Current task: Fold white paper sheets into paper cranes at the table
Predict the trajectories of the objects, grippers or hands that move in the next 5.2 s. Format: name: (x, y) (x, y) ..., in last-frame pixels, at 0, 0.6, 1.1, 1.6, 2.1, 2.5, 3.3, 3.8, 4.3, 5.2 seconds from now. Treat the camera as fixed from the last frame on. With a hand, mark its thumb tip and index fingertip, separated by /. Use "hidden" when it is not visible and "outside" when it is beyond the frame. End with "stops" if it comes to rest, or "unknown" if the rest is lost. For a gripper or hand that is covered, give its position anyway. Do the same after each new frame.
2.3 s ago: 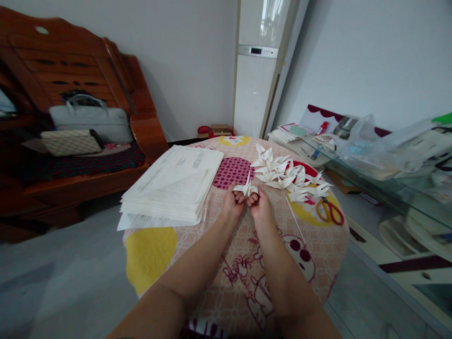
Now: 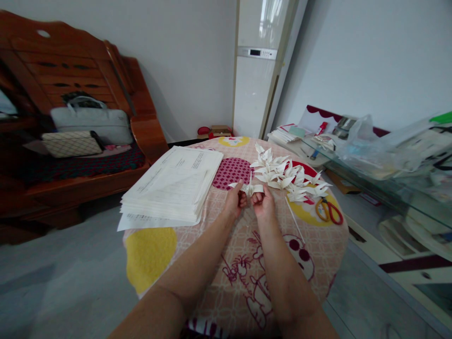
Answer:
right hand: (265, 180)/(263, 195) (252, 185)/(256, 195) (254, 184)/(258, 195) (255, 183)/(256, 194) (257, 182)/(258, 195) (259, 184)/(260, 195) (264, 184)/(263, 196) (267, 181)/(256, 191) (255, 183)/(255, 192) (257, 183)/(259, 193)

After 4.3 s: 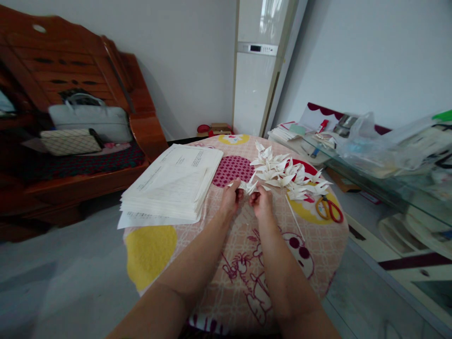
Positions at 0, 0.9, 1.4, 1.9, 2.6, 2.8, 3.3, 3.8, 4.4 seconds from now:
white paper crane: (248, 187) (250, 186) (252, 186) (254, 185) (257, 185) (256, 185) (268, 191) (275, 191) (276, 193)
right hand: (255, 181)/(255, 190) (257, 181)/(259, 191) (260, 183)/(261, 190) (262, 183)/(262, 191) (268, 180)/(267, 189) (270, 180)/(270, 188) (283, 187)/(282, 194) (290, 188)/(289, 193) (265, 198)/(265, 208)

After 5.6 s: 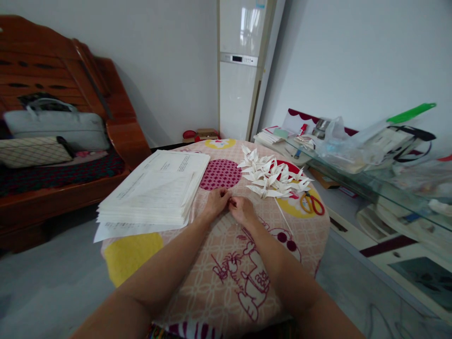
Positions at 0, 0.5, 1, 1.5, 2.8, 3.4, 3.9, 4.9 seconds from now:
square white paper sheet: (158, 192) (158, 192) (158, 192) (158, 192) (157, 195) (191, 170) (217, 181) (240, 234)
left hand: (231, 192)/(228, 200) (230, 193)/(228, 200) (215, 188)/(216, 191) (185, 189)/(177, 183) (167, 185)/(166, 183) (191, 173)/(185, 173) (199, 186)/(195, 188) (219, 226)/(221, 206)
right hand: (231, 203)/(229, 206) (230, 204)/(228, 207) (230, 205)/(232, 211) (230, 206)/(236, 213) (230, 206)/(235, 213) (230, 203)/(234, 211) (236, 194)/(231, 206) (260, 227)/(256, 222)

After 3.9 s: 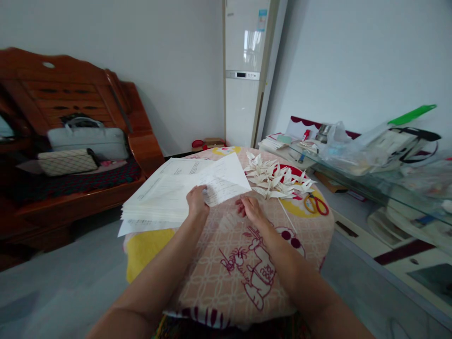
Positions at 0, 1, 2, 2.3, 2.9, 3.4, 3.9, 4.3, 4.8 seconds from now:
square white paper sheet: (225, 180) (245, 229) (244, 211) (243, 212) (243, 212) (246, 215) (245, 215) (238, 212) (238, 210)
left hand: (208, 187)/(204, 190) (226, 224)/(228, 206) (236, 211)/(235, 209) (232, 213)/(234, 201) (227, 216)/(234, 205) (243, 227)/(249, 217) (243, 221)/(242, 197) (233, 208)/(236, 193) (228, 200)/(229, 197)
right hand: (241, 195)/(237, 206) (265, 225)/(261, 221) (259, 218)/(256, 210) (259, 217)/(255, 212) (261, 221)/(258, 215) (271, 224)/(267, 217) (266, 224)/(267, 223) (262, 223)/(262, 223) (266, 217)/(255, 206)

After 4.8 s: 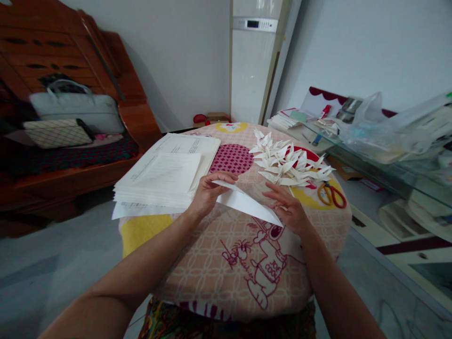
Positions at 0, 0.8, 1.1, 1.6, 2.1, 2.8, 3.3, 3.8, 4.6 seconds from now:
square white paper sheet: (244, 202) (246, 213) (245, 223) (249, 205) stops
left hand: (232, 187)/(233, 184) (218, 199)/(222, 199) (232, 199)/(244, 200) (234, 187)/(227, 210) (232, 200)/(226, 204) stops
right hand: (273, 207)/(263, 195) (277, 219)/(263, 213) (270, 233)/(260, 230) (270, 214)/(275, 222) (269, 209)/(263, 204) stops

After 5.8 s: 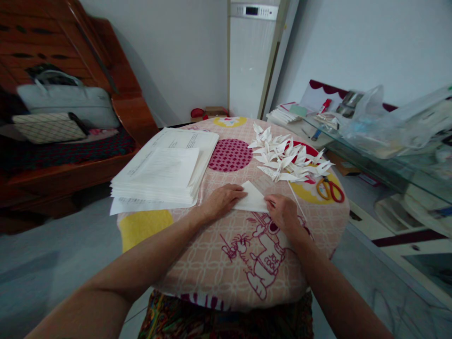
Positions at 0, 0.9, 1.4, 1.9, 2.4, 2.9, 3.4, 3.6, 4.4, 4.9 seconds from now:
left hand: (237, 198)/(247, 195) (245, 209)/(251, 198) (244, 209)/(251, 196) (244, 208)/(251, 196) (241, 209)/(248, 194) (222, 208)/(237, 194) (211, 204)/(230, 189) (223, 189)/(233, 181) (236, 193)/(242, 182) (242, 202)/(245, 191)
right hand: (269, 202)/(264, 202) (251, 207)/(248, 209) (264, 213)/(260, 213) (292, 211)/(291, 213) (254, 213)/(256, 213) (254, 212)/(257, 213) (255, 212)/(257, 213) (254, 208)/(256, 209) (262, 202)/(259, 194) (262, 201)/(259, 192)

